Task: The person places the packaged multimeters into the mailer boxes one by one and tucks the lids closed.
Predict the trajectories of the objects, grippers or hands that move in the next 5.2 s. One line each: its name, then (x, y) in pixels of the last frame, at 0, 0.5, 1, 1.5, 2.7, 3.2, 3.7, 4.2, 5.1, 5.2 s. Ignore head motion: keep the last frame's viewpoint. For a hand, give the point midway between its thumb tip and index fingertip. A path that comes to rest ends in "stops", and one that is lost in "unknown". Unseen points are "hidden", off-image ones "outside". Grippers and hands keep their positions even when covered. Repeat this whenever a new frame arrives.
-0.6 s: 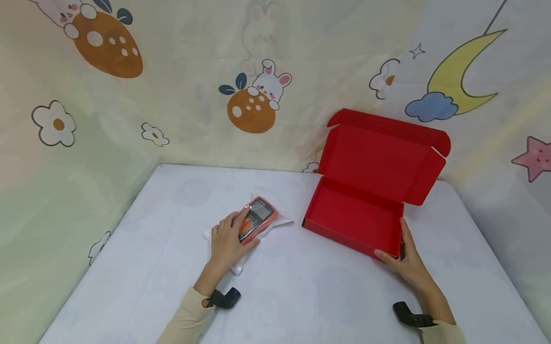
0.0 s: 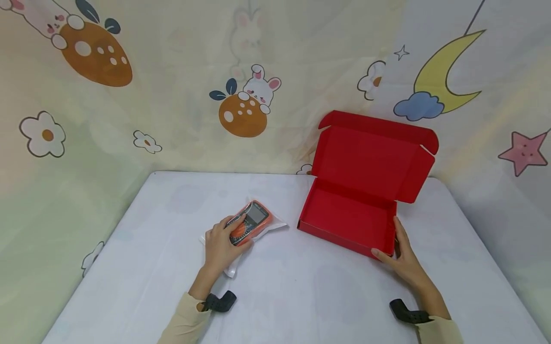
orange multimeter in plastic bag: (247, 224) (247, 221) (254, 218) (259, 215) (281, 212) (289, 211) (297, 211) (306, 207) (323, 209) (325, 209)
left hand: (249, 229) (249, 227) (255, 224) (262, 221) (284, 218) (291, 218) (299, 218) (308, 215) (324, 215) (326, 216)

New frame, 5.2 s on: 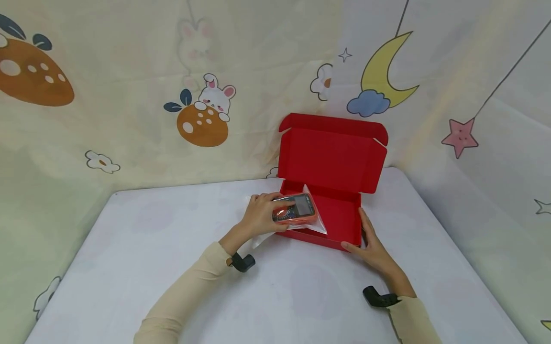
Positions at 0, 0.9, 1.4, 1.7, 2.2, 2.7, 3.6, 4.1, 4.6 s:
orange multimeter in plastic bag: (292, 209) (300, 211) (310, 212) (315, 212) (321, 213) (323, 213) (322, 214) (322, 214) (315, 212)
left hand: (293, 216) (302, 218) (311, 218) (316, 218) (323, 219) (326, 218) (324, 221) (324, 222) (306, 193)
right hand: (354, 227) (355, 228) (355, 228) (354, 228) (354, 226) (355, 226) (354, 227) (354, 227) (378, 203)

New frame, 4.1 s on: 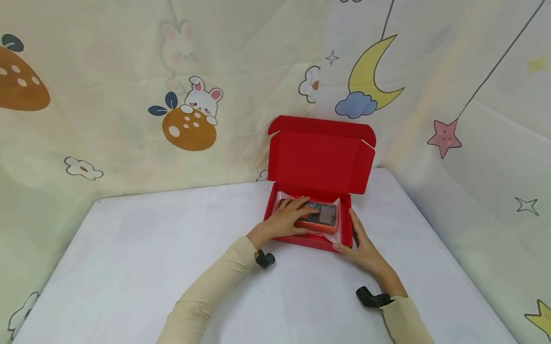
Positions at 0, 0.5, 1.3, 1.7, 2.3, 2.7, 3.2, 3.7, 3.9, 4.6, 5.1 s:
orange multimeter in plastic bag: (313, 216) (293, 225) stops
red cardboard mailer box: (314, 189) (314, 189) (314, 189) (314, 191) (313, 192) (313, 193) (313, 194) (311, 197) (311, 197) (310, 200) (308, 201)
left hand: (315, 224) (297, 196) (280, 171) (281, 171) (275, 175) (275, 178) (272, 184) (268, 192) (268, 194) (262, 183) (266, 170)
right hand: (344, 228) (368, 204) (373, 175) (367, 181) (361, 186) (360, 190) (366, 190) (372, 193) (371, 195) (374, 193) (373, 186)

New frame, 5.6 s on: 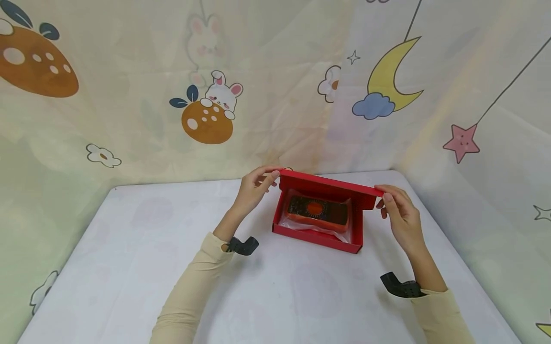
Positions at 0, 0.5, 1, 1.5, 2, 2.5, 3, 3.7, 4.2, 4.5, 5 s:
red cardboard mailer box: (321, 203) (321, 207) (320, 209) (320, 210) (319, 211) (320, 214) (320, 216) stops
left hand: (281, 172) (280, 181) (279, 186) (278, 193) (277, 203) (276, 212) (274, 220) (272, 229) (272, 234) stops
right hand: (383, 192) (384, 204) (382, 209) (380, 218) (377, 228) (377, 236) (373, 244) (369, 253) (366, 256) (365, 258) (363, 260)

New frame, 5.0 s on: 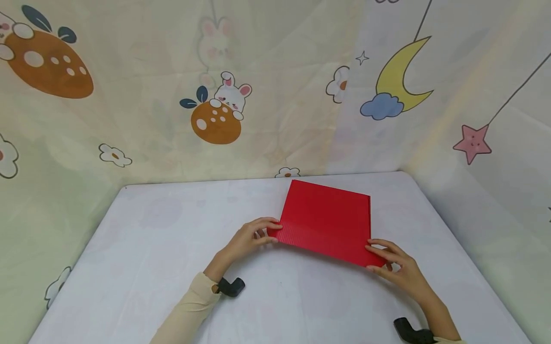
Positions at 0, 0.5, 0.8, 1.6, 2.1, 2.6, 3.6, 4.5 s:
left hand: (280, 236) (282, 238) (283, 238) (284, 239) (284, 237) (284, 236) (285, 228) (290, 222)
right hand: (371, 261) (371, 264) (370, 264) (370, 263) (370, 263) (372, 261) (367, 249) (366, 244)

